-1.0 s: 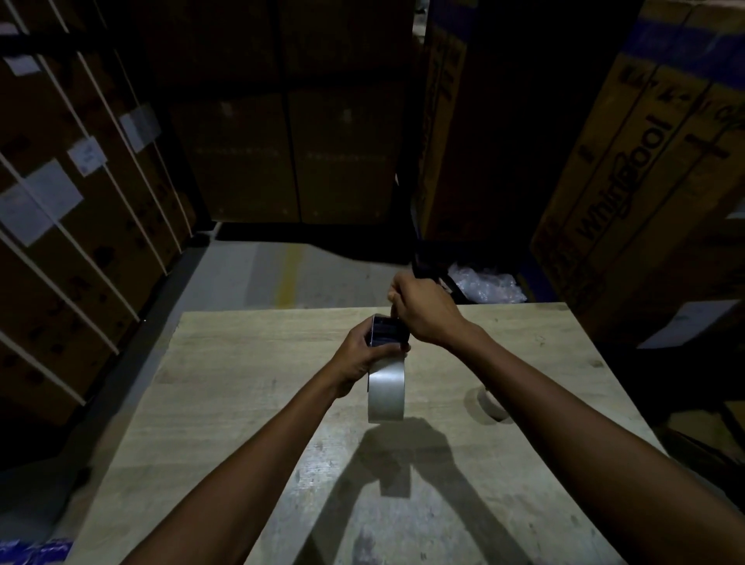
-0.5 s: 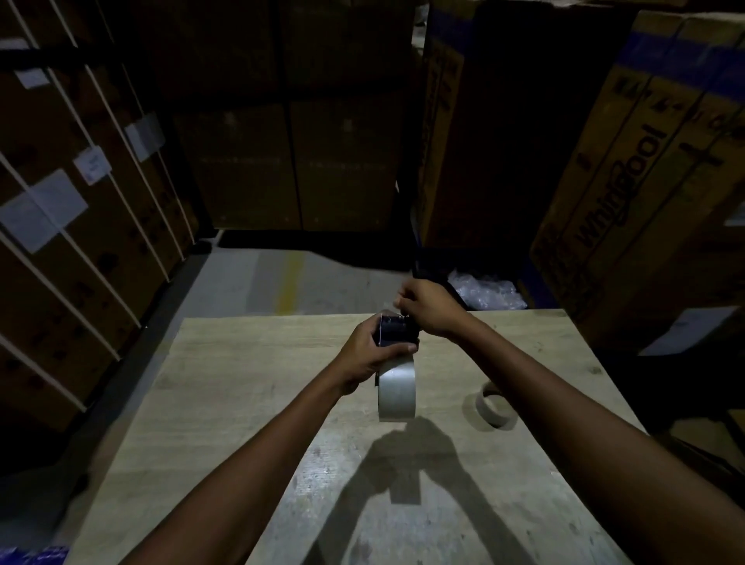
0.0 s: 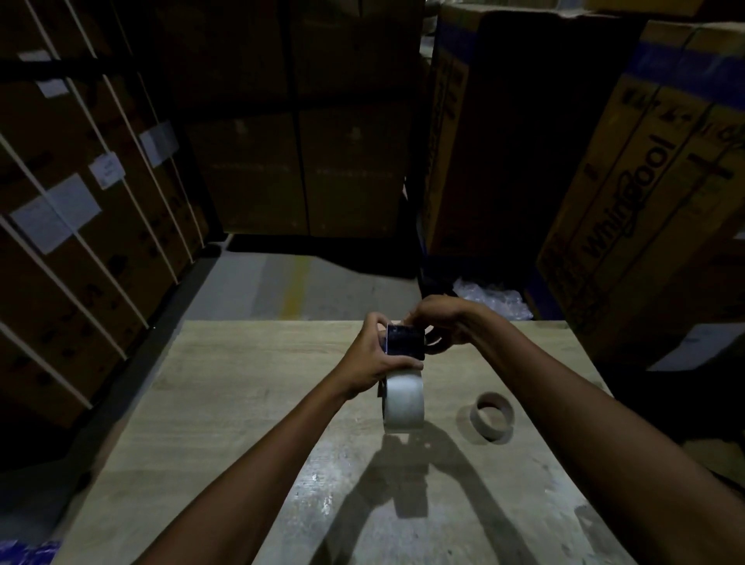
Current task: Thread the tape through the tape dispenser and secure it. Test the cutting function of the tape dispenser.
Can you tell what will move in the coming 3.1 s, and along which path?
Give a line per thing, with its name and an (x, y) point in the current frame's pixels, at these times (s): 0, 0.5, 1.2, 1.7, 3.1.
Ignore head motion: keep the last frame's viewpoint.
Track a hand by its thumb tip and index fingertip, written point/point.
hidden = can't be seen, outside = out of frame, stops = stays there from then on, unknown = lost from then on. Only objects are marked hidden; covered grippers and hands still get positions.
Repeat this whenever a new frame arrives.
blue tape dispenser with clear tape roll: (404, 380) (420, 376) (404, 353) (359, 387) (322, 422)
left hand: (418, 366)/(393, 327) (432, 357)/(414, 334) (366, 308)/(377, 320) (319, 394)/(322, 389) (301, 440)/(305, 435)
right hand: (409, 329)/(406, 333) (417, 326)/(412, 343) (417, 358)/(404, 353) (370, 380)/(365, 357) (311, 432)/(318, 403)

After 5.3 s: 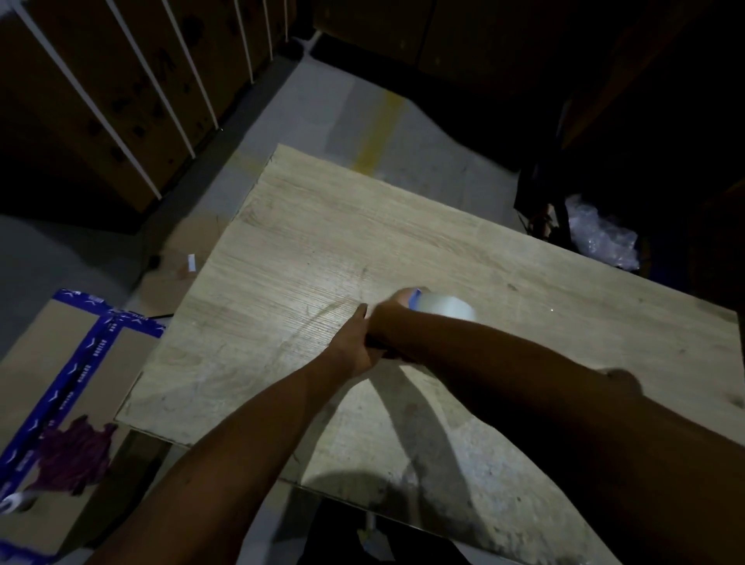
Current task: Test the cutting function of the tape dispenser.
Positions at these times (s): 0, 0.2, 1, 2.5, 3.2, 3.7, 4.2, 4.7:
blue tape dispenser with clear tape roll: hidden (483, 319) (510, 369) (605, 370) (542, 407) (501, 383) stops

